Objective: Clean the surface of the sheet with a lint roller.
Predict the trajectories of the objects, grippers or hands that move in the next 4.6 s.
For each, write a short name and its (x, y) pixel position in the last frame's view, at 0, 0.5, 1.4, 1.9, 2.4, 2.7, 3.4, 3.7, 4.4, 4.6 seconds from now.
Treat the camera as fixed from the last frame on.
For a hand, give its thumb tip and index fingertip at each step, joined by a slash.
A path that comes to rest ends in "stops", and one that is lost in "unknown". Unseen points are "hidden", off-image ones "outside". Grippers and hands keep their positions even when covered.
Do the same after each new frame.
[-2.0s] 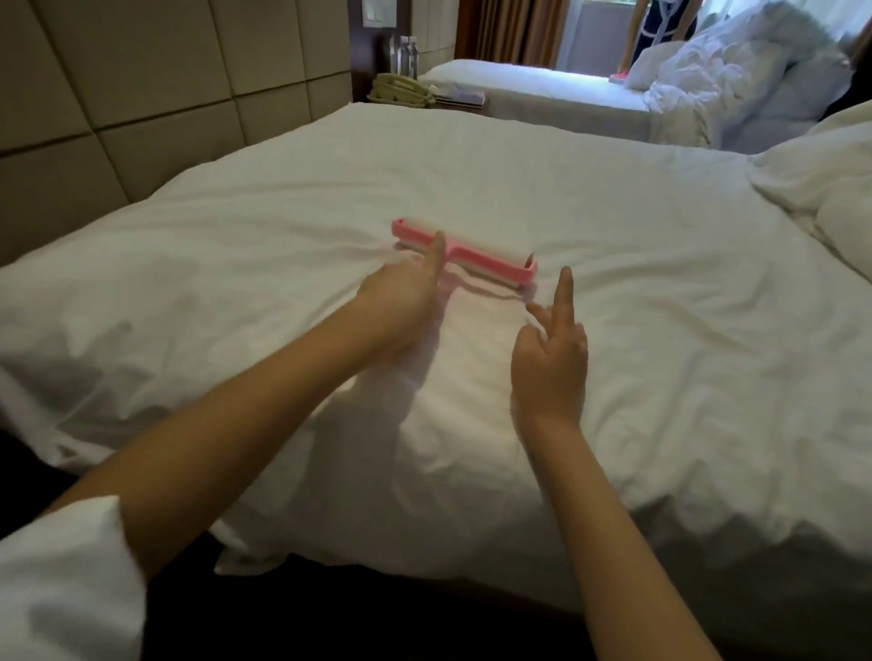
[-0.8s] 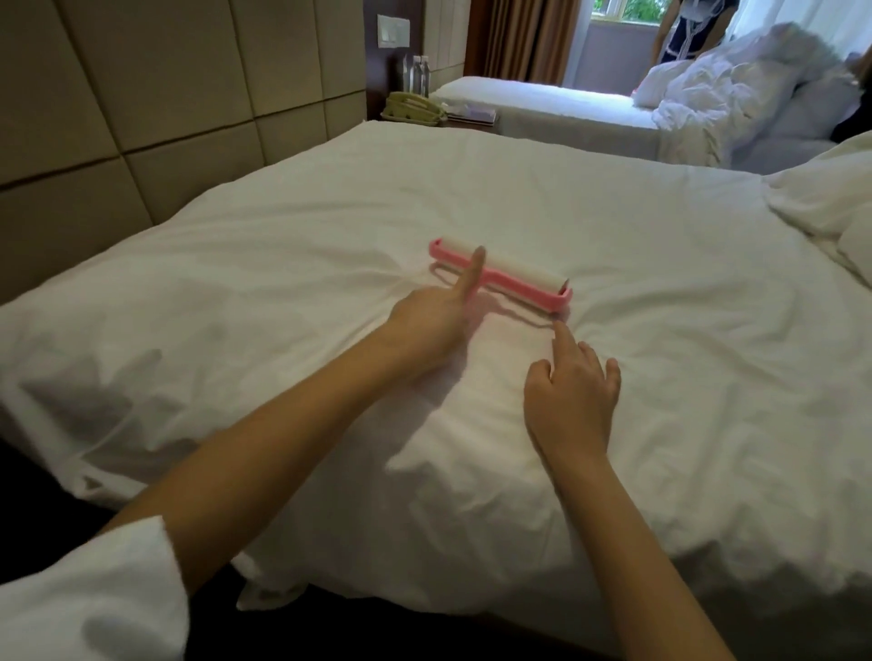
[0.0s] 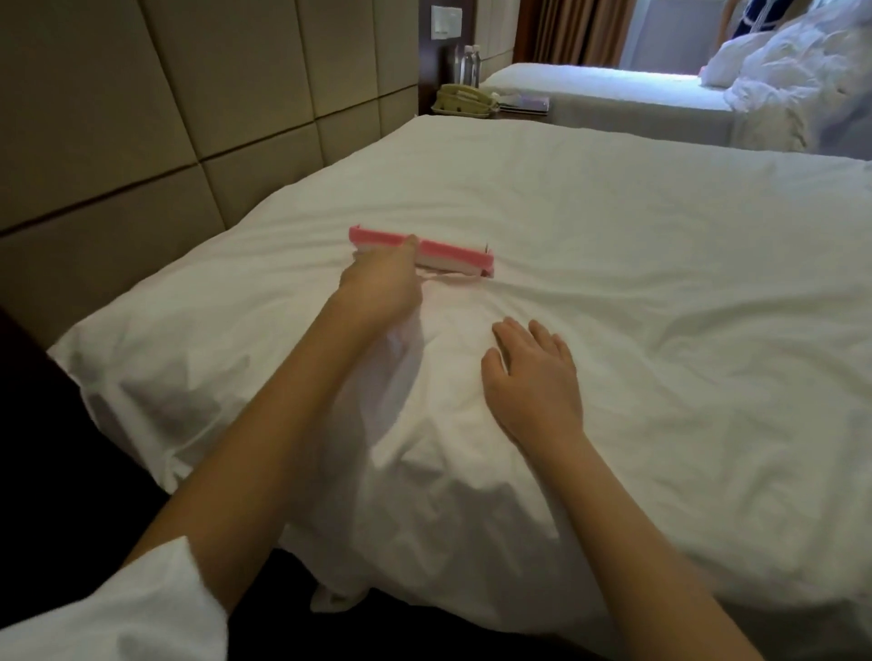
pink lint roller: (422, 252) (424, 261) (435, 267) (460, 242) (456, 258) (449, 284) (438, 313) (482, 244) (504, 243) (512, 237)
left hand: (412, 277)/(410, 238) (405, 282)/(413, 246) (407, 283)/(428, 270) (452, 271)/(451, 240) (432, 271)/(441, 254) (420, 281)/(431, 269) (405, 337)/(435, 294) (461, 266)/(470, 250) (482, 271)/(490, 233) (486, 247)/(507, 205)
right hand: (493, 347)/(495, 315) (494, 343)/(492, 314) (493, 339)/(507, 305) (493, 341)/(503, 307) (496, 344)/(505, 311) (520, 343)/(547, 304) (538, 318)/(565, 283) (542, 332)/(561, 287) (546, 343)/(556, 297) (674, 336)/(674, 300)

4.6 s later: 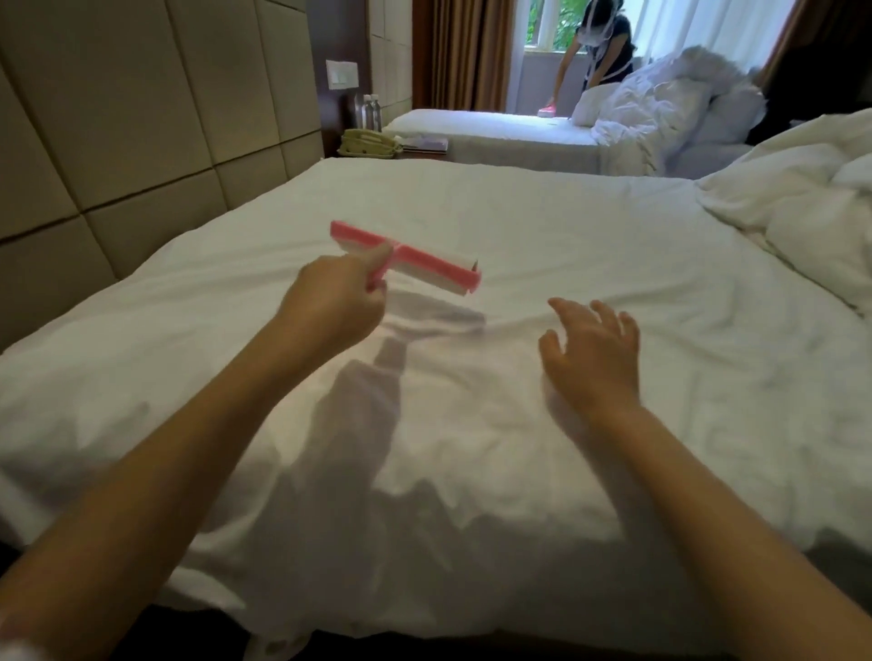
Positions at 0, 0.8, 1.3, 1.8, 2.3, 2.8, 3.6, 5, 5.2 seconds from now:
pink lint roller: (405, 259) (451, 348) (482, 296) (493, 283) (481, 346) (477, 394) (582, 346) (632, 307) (640, 305)
left hand: (381, 269)/(397, 231) (432, 379)/(450, 314) (480, 325)/(480, 276) (488, 319)/(485, 277) (458, 399)/(480, 324) (454, 471)/(481, 372) (564, 377)/(580, 318) (622, 342)/(622, 296) (635, 320)/(641, 275)
right hand: (551, 329)/(550, 299) (589, 365)/(581, 338) (586, 363)/(577, 339) (578, 363)/(586, 333) (586, 362)/(589, 334) (589, 370)/(587, 340) (717, 388)/(718, 361) (736, 391)/(727, 364) (739, 391)/(729, 366)

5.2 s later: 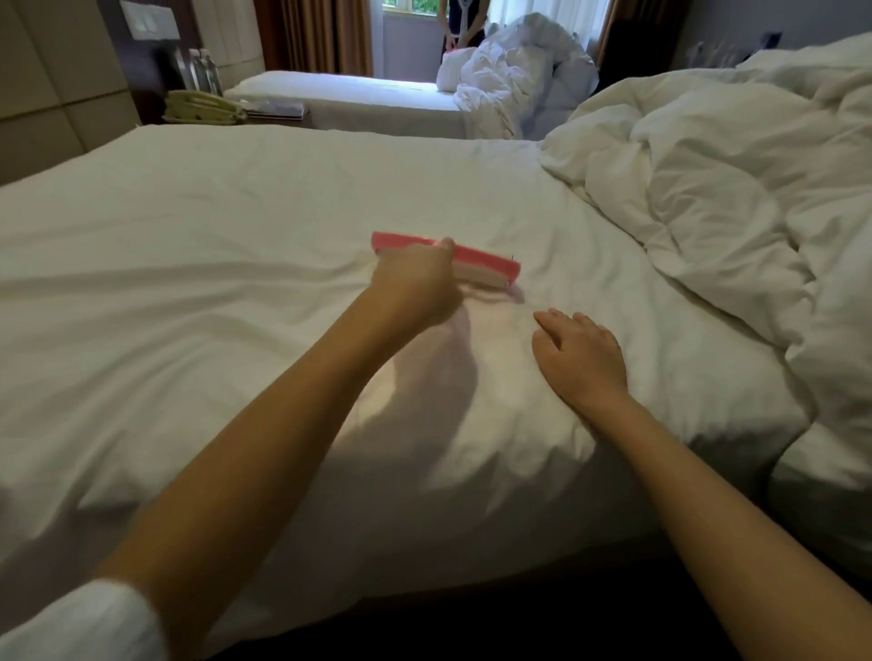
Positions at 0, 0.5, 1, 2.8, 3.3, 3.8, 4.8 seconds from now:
pink lint roller: (446, 258) (506, 245) (510, 279) (610, 328) (573, 345) (532, 364) (222, 408)
left hand: (439, 273)/(445, 228) (505, 278)/(505, 240) (490, 293)/(508, 251) (558, 317)/(598, 289) unknown
right hand: (541, 327)/(537, 307) (611, 329)/(607, 305) (610, 329)/(606, 304) (719, 367)/(723, 334) (682, 435)/(682, 374) (577, 478)/(604, 380) (413, 493)/(445, 364)

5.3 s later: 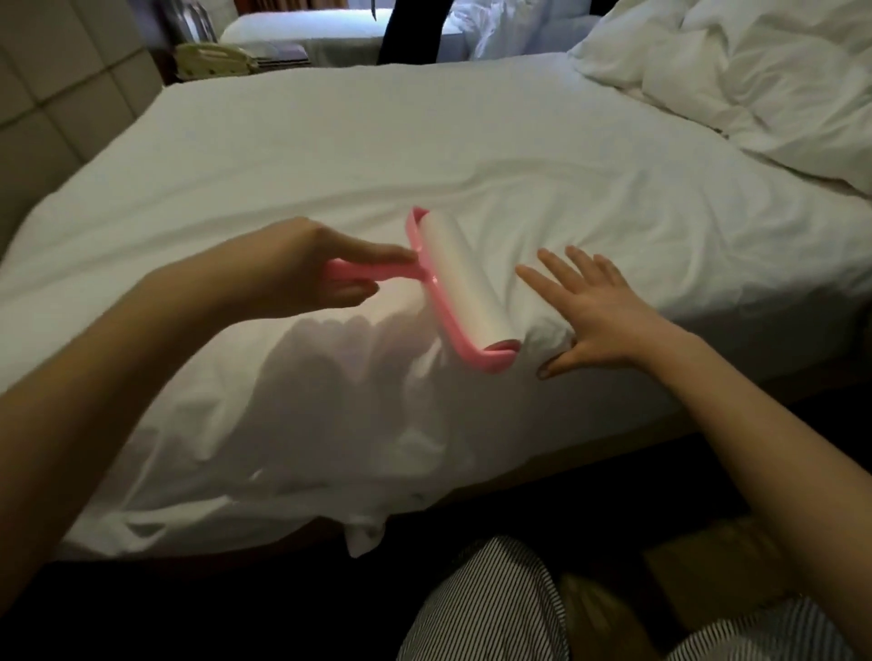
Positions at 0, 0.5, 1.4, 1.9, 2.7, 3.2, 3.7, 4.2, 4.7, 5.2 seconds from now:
pink lint roller: (454, 284) (380, 292) (146, 260) (158, 242) (147, 236) (140, 198) (147, 163) (162, 122) (172, 114) (142, 89)
left hand: (378, 301)/(421, 252) (316, 318)/(350, 262) (107, 266)/(110, 233) (128, 251)/(119, 219) (142, 267)/(111, 244) (143, 227)/(118, 203) (146, 190)/(132, 165) (170, 142)/(160, 127) (173, 132)/(162, 117) (135, 105)/(121, 87)
right hand: (531, 372)/(519, 258) (441, 385)/(442, 265) (213, 339)/(232, 270) (208, 354)/(270, 252) (205, 354)/(275, 269) (215, 261)/(269, 202) (214, 244)/(278, 204) (229, 202)/(271, 167) (226, 209)/(274, 166) (220, 191)/(270, 153)

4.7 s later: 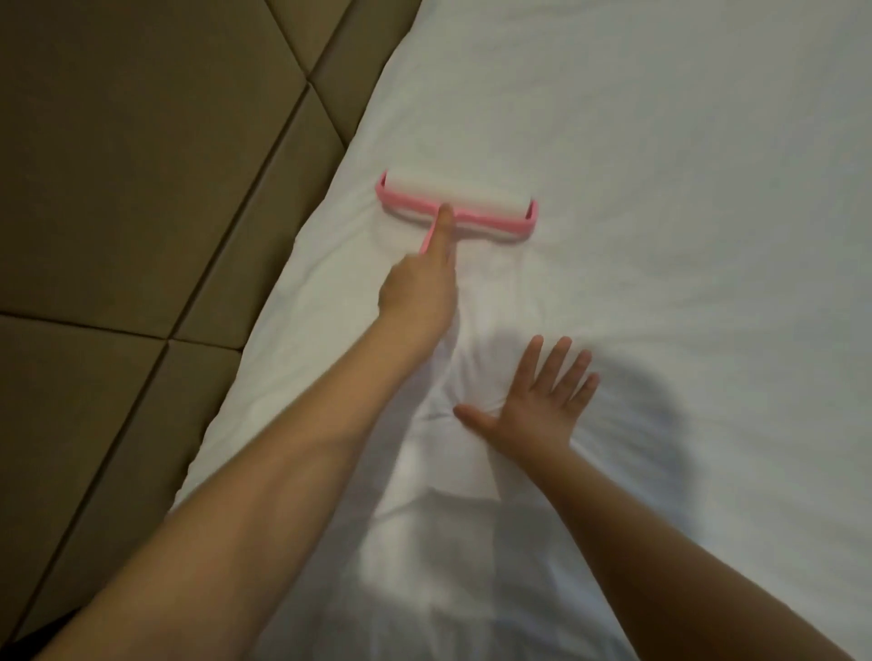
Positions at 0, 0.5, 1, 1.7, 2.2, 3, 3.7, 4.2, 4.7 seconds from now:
pink lint roller: (456, 204) (420, 282) (436, 129) (392, 361) (415, 336) outside (211, 600) (213, 565) (466, 566)
left hand: (443, 255)/(443, 199) (396, 351)/(393, 282) (427, 172)/(423, 125) (372, 432)/(360, 370) (401, 402)/(400, 344) outside outside/(172, 602) (189, 620)/(193, 549) (433, 619)/(451, 550)
right hand: (450, 400)/(543, 330) (454, 382)/(551, 310) (462, 340)/(553, 268) (464, 394)/(514, 352) (458, 506)/(504, 429) (412, 623)/(481, 533) (307, 631)/(363, 520) (331, 657)/(384, 546) outside

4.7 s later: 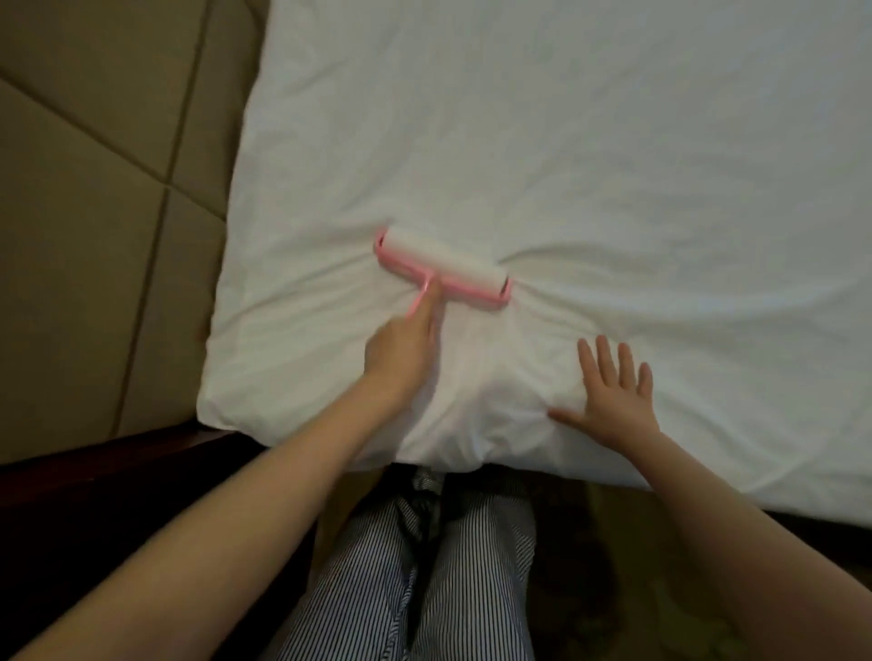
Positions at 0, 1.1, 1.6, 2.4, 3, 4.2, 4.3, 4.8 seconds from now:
pink lint roller: (443, 266) (577, 260) (631, 51) (734, 121) (738, 158) outside outside outside
left hand: (430, 309)/(431, 262) (576, 315)/(541, 267) (635, 103)/(621, 64) (735, 157)/(732, 111) (729, 211)/(725, 156) outside outside (864, 158)/outside
right hand: (546, 405)/(582, 338) (666, 262)/(701, 183) (699, 193)/(753, 125) (786, 149)/(798, 134) (818, 200)/(812, 197) (837, 234)/outside (837, 237)/outside (845, 237)/outside

